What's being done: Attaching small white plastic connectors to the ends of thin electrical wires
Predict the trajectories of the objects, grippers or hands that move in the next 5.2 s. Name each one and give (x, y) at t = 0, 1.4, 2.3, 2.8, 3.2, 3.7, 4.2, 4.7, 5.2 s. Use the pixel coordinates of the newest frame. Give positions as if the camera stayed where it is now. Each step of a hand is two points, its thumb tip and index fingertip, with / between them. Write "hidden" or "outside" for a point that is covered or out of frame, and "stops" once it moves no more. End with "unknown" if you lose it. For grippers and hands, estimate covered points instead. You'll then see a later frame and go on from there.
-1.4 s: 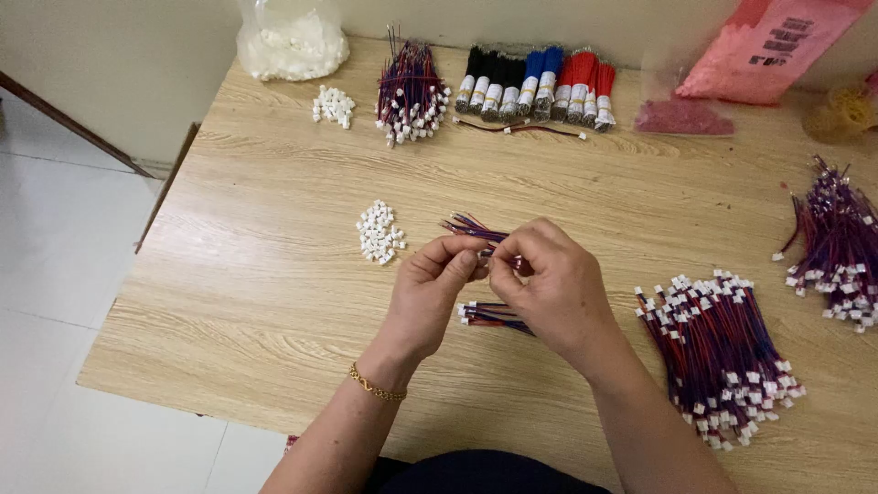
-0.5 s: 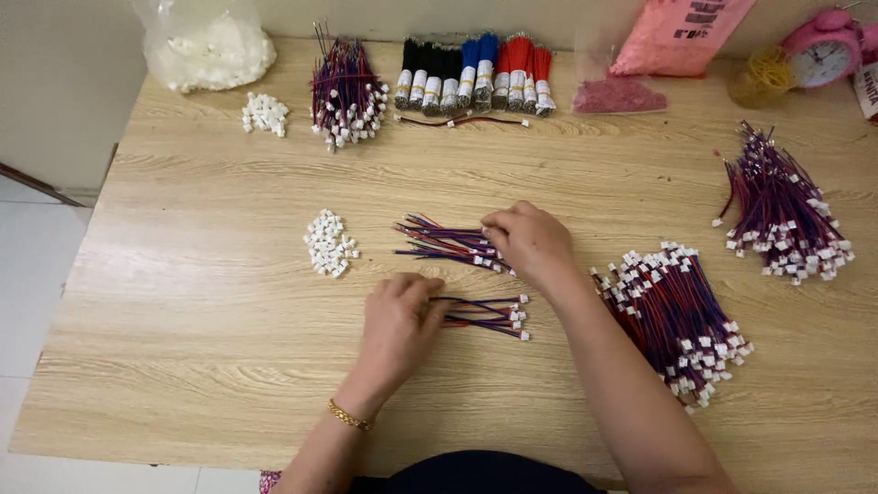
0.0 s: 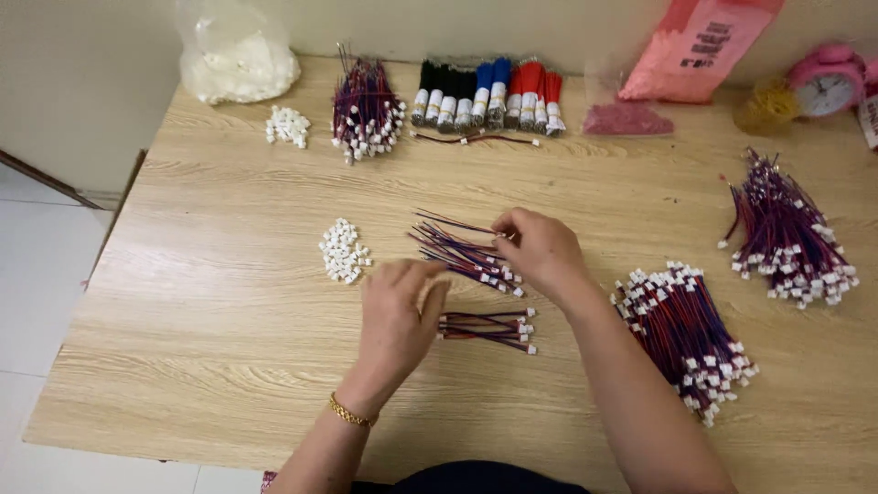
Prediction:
red and blue wire pair: (461, 224) (455, 254) (454, 270) (478, 267) (478, 271) (470, 281) stops
small white plastic connector: hidden hidden hidden hidden hidden (413, 261) (445, 275) stops
left hand: (442, 288)/(447, 271) (439, 259)/(446, 252) (445, 273)/(443, 273) (337, 265)/(337, 254) (366, 262)/(364, 263) (419, 268)/(419, 247) (439, 280)/(445, 259) stops
right hand: (494, 245)/(497, 234) (461, 259)/(468, 264) (459, 269)/(450, 265) (469, 268)/(469, 270) (475, 269)/(472, 270) (464, 277)/(465, 282) (465, 283)/(470, 288) stops

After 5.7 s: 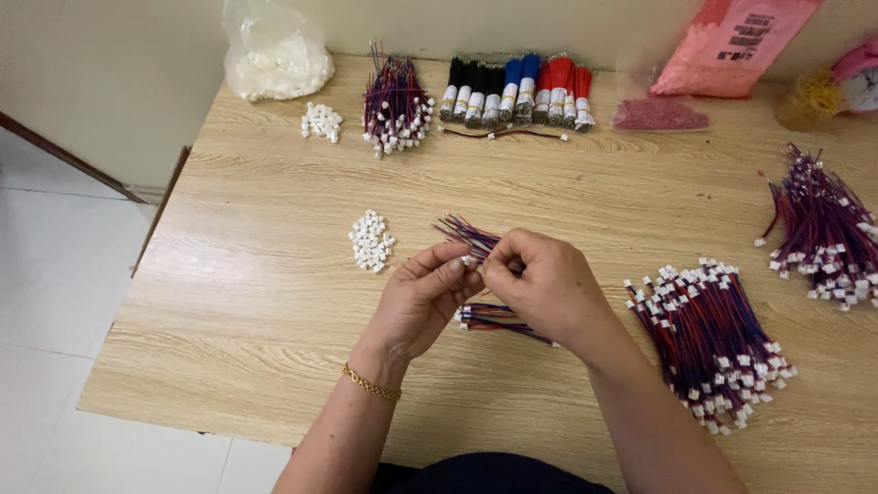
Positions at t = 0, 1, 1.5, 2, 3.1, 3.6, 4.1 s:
red and blue wire pair: (488, 270) (490, 270) (491, 256) (490, 259) (502, 263) (512, 299) (512, 299)
red and blue wire pair: hidden hidden hidden hidden hidden (496, 234) (505, 190)
left hand: (459, 264)/(467, 250) (469, 264)/(472, 252) (459, 249)/(466, 236) (454, 249)/(462, 235) (473, 261)/(475, 250) (465, 298)/(470, 288) (475, 233)/(476, 204)
right hand: (490, 267)/(494, 272) (485, 266)/(493, 273) (484, 260)/(477, 260) (478, 262)/(479, 263) (493, 264)/(497, 265) (535, 248)/(529, 237) (534, 207)/(532, 201)

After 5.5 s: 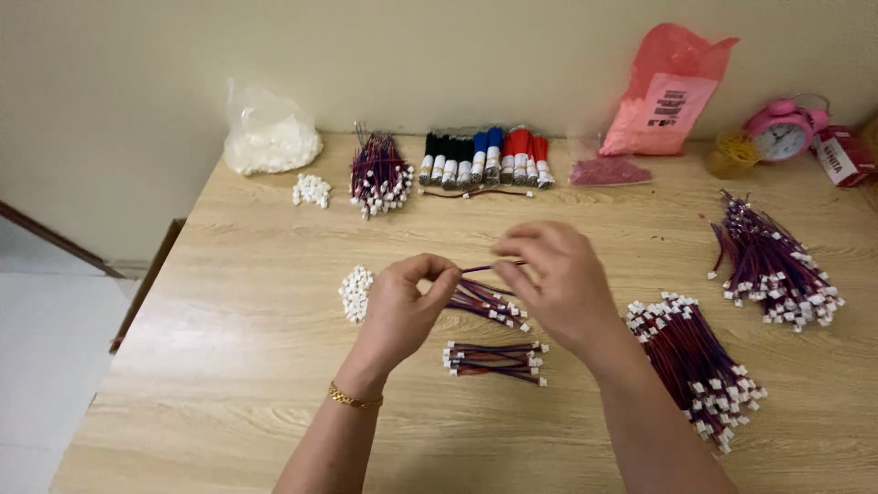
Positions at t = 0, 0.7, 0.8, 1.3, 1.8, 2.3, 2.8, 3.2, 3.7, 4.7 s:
red and blue wire pair: (483, 268) (470, 252) (471, 254) (472, 251) (482, 264) (479, 272) (480, 281) (478, 282) (471, 284) (487, 283)
small white plastic connector: hidden hidden hidden hidden hidden hidden hidden (418, 262) (445, 277) (461, 279)
left hand: (455, 273)/(459, 275) (452, 248)/(456, 249) (450, 250)/(458, 252) (452, 251)/(456, 248) (387, 267)/(386, 260) (382, 304)/(378, 301) (380, 298)/(378, 298) (420, 269)/(422, 252) (435, 280)/(442, 269) (454, 279)/(458, 269)
right hand: (499, 267)/(496, 255) (479, 251)/(474, 254) (476, 249)/(475, 246) (478, 254)/(477, 244) (476, 259)/(477, 261) (472, 275)/(471, 273) (471, 281)/(469, 280) (466, 282)/(466, 282) (467, 285)/(468, 287) (469, 280)/(477, 289)

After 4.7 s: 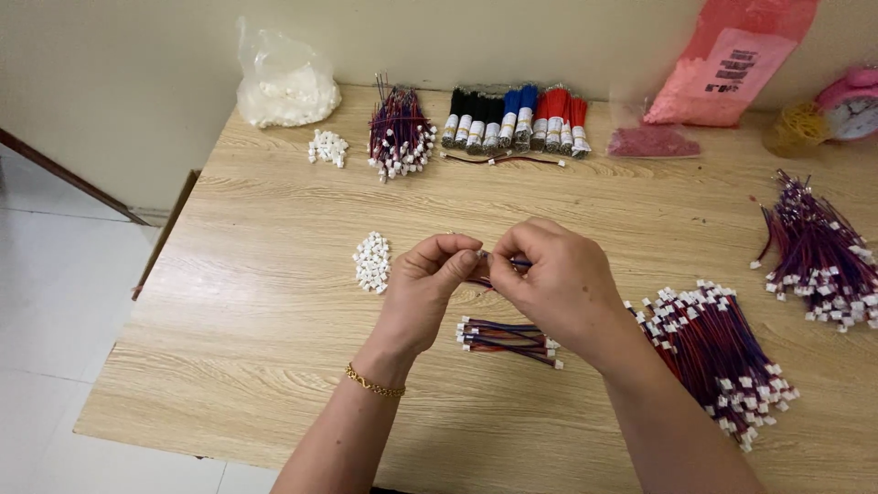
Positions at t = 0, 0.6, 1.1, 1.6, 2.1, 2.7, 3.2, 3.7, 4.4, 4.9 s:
red and blue wire pair: (510, 261) (502, 249) (502, 250) (503, 252) (503, 252) (506, 255) (496, 305) (510, 333) stops
red and blue wire pair: hidden hidden hidden hidden hidden hidden (504, 257) (506, 260) (524, 222) (533, 213)
left hand: (474, 253)/(479, 242) (465, 241)/(472, 234) (466, 246)/(474, 241) (470, 249)/(474, 241) (470, 249)/(479, 241) (480, 252)/(483, 244) (481, 305)/(484, 298) (481, 334)/(476, 306) (487, 370)/(491, 323) (497, 340)/(494, 298)
right hand: (491, 258)/(499, 267) (490, 253)/(483, 249) (498, 258)/(504, 264) (502, 253)/(506, 266) (501, 254)/(508, 269) (499, 255)/(508, 266) (516, 312)/(511, 302) (545, 276)/(540, 259) (550, 247)/(548, 242) (554, 241)/(554, 236)

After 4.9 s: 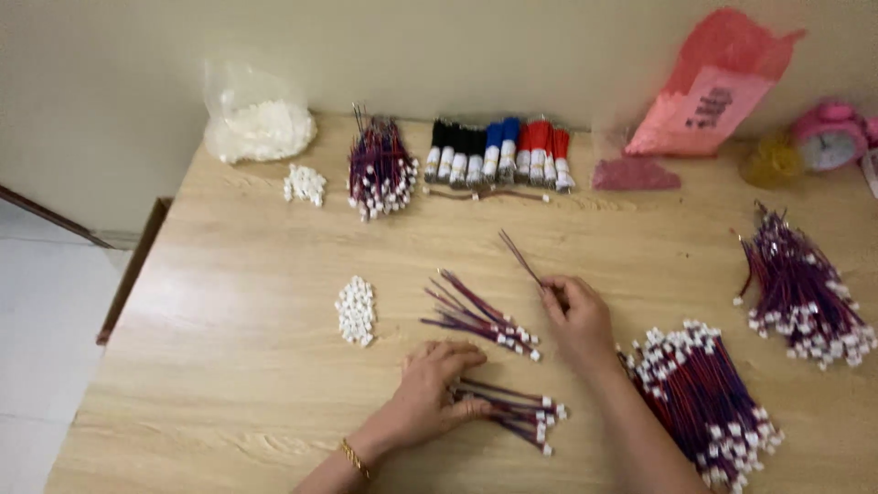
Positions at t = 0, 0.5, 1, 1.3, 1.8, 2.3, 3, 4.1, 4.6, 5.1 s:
red and blue wire pair: (523, 261) (524, 254) (496, 253) (500, 230) (582, 250) (537, 329) (506, 303) (504, 367) (513, 343) (509, 346)
small white plastic connector: hidden hidden hidden hidden hidden hidden hidden hidden (428, 327) (471, 336)
left hand: (492, 408)/(486, 357) (492, 393)/(485, 348) (458, 300)/(465, 279) (514, 241)/(509, 215) (484, 272)/(494, 273) (523, 338)/(528, 345) (480, 305)/(492, 308) (374, 355)/(366, 349) (426, 332)/(419, 320) (462, 337)/(480, 322)
right hand: (545, 291)/(544, 283) (545, 289)/(543, 281) (529, 287)/(540, 255) (531, 248)/(523, 179) (687, 252)/(722, 133) (550, 317)/(548, 291) (522, 300)/(515, 299) (495, 379)/(496, 374) (506, 347)/(504, 348) (503, 349)/(510, 351)

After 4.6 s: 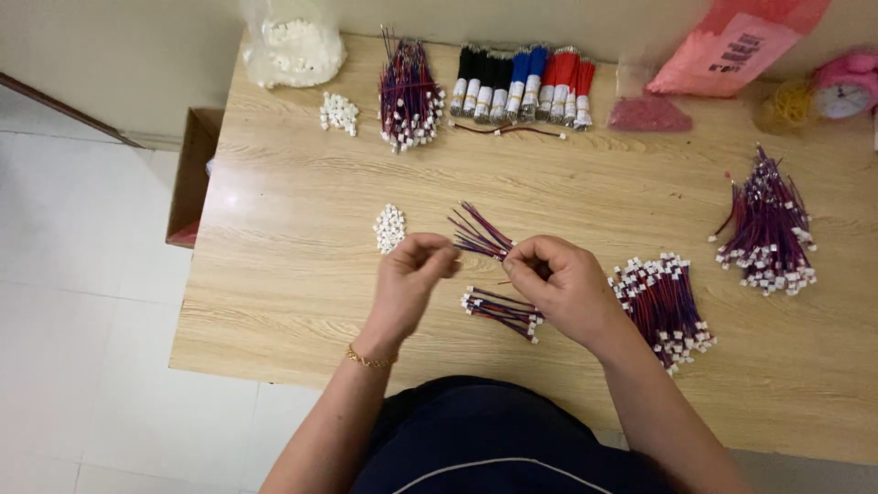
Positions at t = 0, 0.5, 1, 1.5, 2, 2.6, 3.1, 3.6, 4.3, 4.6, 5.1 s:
red and blue wire pair: (516, 268) (512, 272) (511, 274) (505, 253) (506, 250) (513, 258) (514, 255) (498, 282) (503, 295) stops
small white plastic connector: (454, 248) (487, 261) (491, 268) (491, 248) (489, 242) (493, 250) (495, 247) hidden hidden hidden hidden
left hand: (453, 252)/(447, 243) (481, 262)/(494, 251) (483, 269)/(495, 257) (483, 248)/(495, 238) (478, 243)/(491, 229) (484, 251)/(495, 235) (485, 249)/(494, 237) (473, 281)/(478, 274) (457, 296)/(457, 281) (458, 295)/(459, 280) (456, 287)/(458, 269)
right hand: (511, 270)/(510, 270) (509, 276)/(513, 277) (505, 280)/(513, 283) (502, 256)/(502, 256) (500, 264)/(497, 256) (519, 267)/(521, 275) (517, 258)/(521, 271) (518, 278)/(520, 270) (508, 249)/(509, 241) (511, 246)/(508, 240) (502, 239)/(507, 237)

